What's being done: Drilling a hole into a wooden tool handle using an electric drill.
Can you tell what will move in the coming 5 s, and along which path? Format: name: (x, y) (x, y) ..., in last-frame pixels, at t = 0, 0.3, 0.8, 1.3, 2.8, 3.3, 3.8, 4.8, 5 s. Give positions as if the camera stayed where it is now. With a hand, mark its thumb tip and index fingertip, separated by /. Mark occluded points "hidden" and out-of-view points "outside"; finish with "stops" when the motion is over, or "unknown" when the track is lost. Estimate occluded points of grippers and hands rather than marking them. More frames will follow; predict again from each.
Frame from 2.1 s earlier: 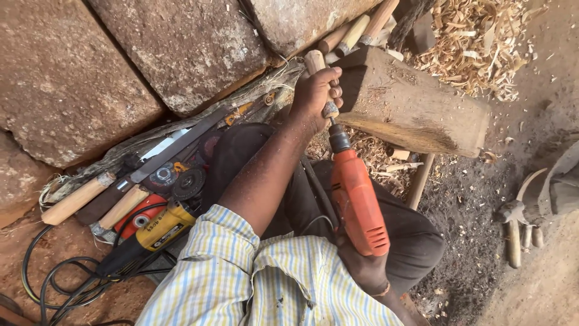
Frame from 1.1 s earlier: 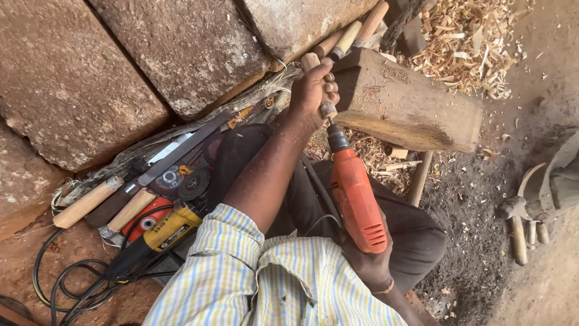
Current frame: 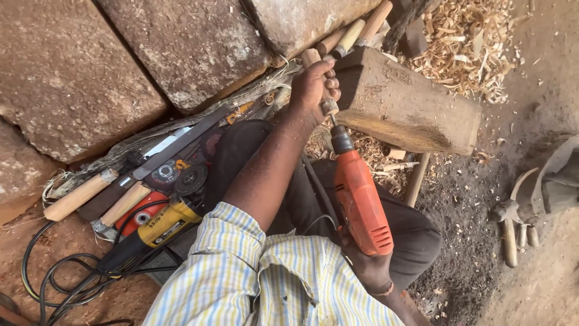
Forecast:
orange electric drill: (361, 196) (367, 211) (359, 191) (360, 187) (327, 196) (356, 199) (367, 219) (359, 181) (360, 179)
wooden tool handle with metal ferrule: (320, 81) (321, 80) (323, 81) (321, 81) (291, 93) (314, 93) (316, 91) (313, 89) (312, 88)
left hand: (333, 61)/(330, 62) (333, 60)/(326, 66) (333, 63)/(329, 61) (333, 60)/(328, 61) (285, 67)/(295, 69) (324, 72)/(323, 70) stops
right hand: (346, 237)/(353, 220) (349, 253)/(354, 236) (342, 234)/(352, 213) (344, 231)/(346, 214) (314, 247)/(319, 228) (340, 247)/(343, 230) (352, 266)/(357, 243) (349, 227)/(355, 210) (351, 222)/(360, 198)

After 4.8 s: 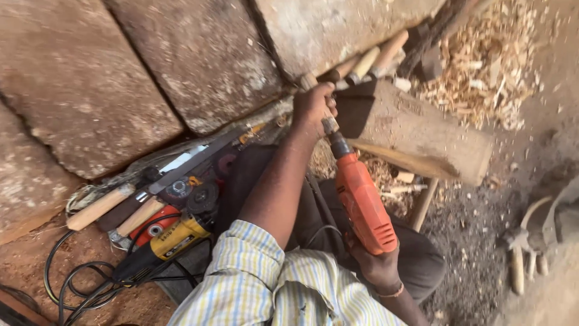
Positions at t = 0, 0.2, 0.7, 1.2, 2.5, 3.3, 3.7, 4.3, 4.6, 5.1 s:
orange electric drill: (363, 197) (364, 195) (363, 188) (361, 197) (396, 219) (404, 255) (371, 241) (367, 235) stops
wooden tool handle with metal ferrule: (319, 103) (318, 102) (318, 97) (320, 90) (318, 133) (313, 99) (301, 98) stops
left hand: (332, 87)/(329, 90) (330, 86)/(328, 87) (332, 81)/(328, 82) (334, 74)/(329, 78) (314, 146)/(305, 123) (311, 74)/(322, 90) (292, 74)/(305, 85) (294, 78)/(307, 87) stops
right hand: (352, 243)/(358, 225) (353, 238)/(364, 214) (354, 232)/(366, 204) (352, 241)/(365, 213) (378, 245)/(378, 219) (383, 297)/(390, 267) (357, 287)/(364, 260) (355, 282)/(360, 255) stops

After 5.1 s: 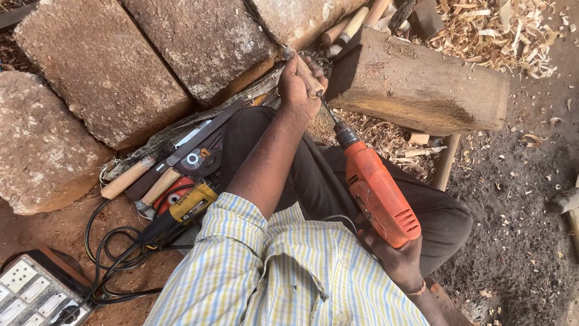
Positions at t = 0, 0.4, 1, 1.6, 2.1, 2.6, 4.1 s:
orange electric drill: (377, 188) (376, 186) (459, 211) (474, 230) (458, 215) (458, 227) (543, 316)
wooden tool handle with metal ferrule: (304, 72) (303, 72) (328, 74) (381, 113) (369, 109) (369, 107) hidden
left hand: (292, 53)/(305, 61) (294, 49)/(305, 59) (334, 82)/(327, 59) (388, 129)/(383, 110) (369, 118)/(357, 111) (376, 120)/(360, 108) (474, 282)/(563, 272)
right hand: (369, 236)/(372, 210) (371, 235)/(370, 212) (432, 260)/(444, 231) (441, 270)/(458, 235) (438, 263)/(447, 229) (436, 275)/(446, 240) outside/(538, 318)

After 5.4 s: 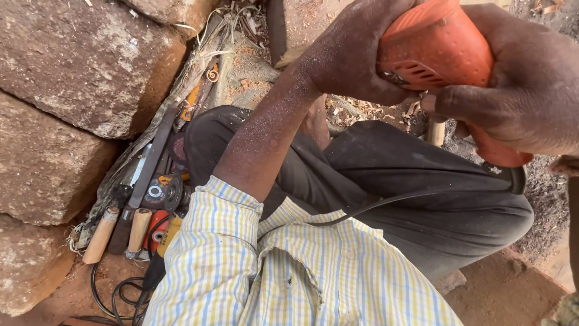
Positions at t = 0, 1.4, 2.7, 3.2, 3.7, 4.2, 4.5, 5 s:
orange electric drill: (436, 54) (432, 54) (427, 65) (422, 76) (419, 69) (415, 62) (417, 48) (409, 41)
left hand: (409, 101)/(435, 8) (411, 103)/(436, 10) (404, 103)/(432, 28) (392, 125)/(428, 39) (388, 123)/(426, 34) (390, 114)/(429, 22) (387, 106)/(416, 14) (396, 46)/outside
right hand: (428, 106)/(431, 33) (427, 105)/(436, 36) (432, 110)/(429, 55) (417, 119)/(418, 55) (417, 115)/(411, 49) (411, 109)/(404, 47) (424, 98)/(415, 36) (413, 81)/(409, 35)

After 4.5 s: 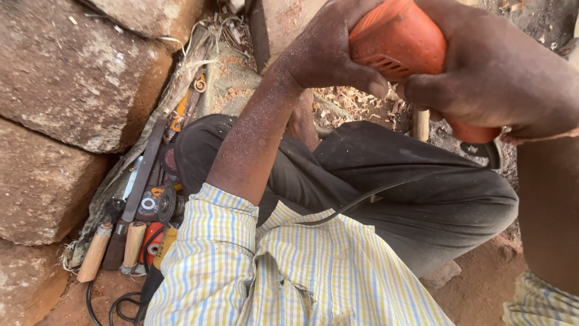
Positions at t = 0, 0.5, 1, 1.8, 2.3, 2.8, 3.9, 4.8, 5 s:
orange electric drill: (398, 43) (390, 37) outside outside (372, 6) (423, 60) (419, 58) (516, 112) (495, 130)
wooden tool handle with metal ferrule: hidden hidden hidden hidden hidden hidden (293, 6) (146, 50) (174, 27)
left hand: (375, 103)/(395, 11) (377, 42)/outside outside outside outside (359, 23)/outside (304, 17)/(283, 1) (155, 58)/(144, 20) outside
right hand: (409, 91)/(395, 32) (397, 76)/(389, 32) (397, 46)/outside (391, 49)/outside (387, 61)/outside (440, 107)/(436, 49) (408, 106)/(420, 70) (475, 168)/(485, 115) (464, 185)/(468, 132)

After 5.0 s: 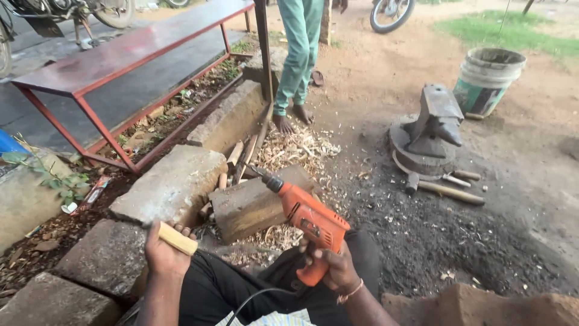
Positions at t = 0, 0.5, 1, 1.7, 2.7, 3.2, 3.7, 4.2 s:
orange electric drill: (311, 218) (300, 233) (282, 250) (273, 266) (277, 267) (286, 269) (359, 289) (278, 282)
wooden tool handle with metal ferrule: (175, 237) (202, 209) (206, 225) (202, 231) (216, 241) (219, 241) (249, 238) (216, 257)
left hand: (156, 223)/(172, 223) (178, 202)/(193, 195) (185, 222)/(198, 215) (192, 219)/(199, 215) (211, 229)/(214, 232) (215, 229)/(216, 234) (245, 226)/(246, 231) (211, 246)/(213, 249)
right hand: (317, 252)/(309, 227) (308, 268)/(303, 250) (295, 286)/(290, 262) (283, 298)/(281, 255) (288, 298)/(287, 272) (301, 300)/(296, 259) (378, 299)/(373, 277) (300, 312)/(288, 266)

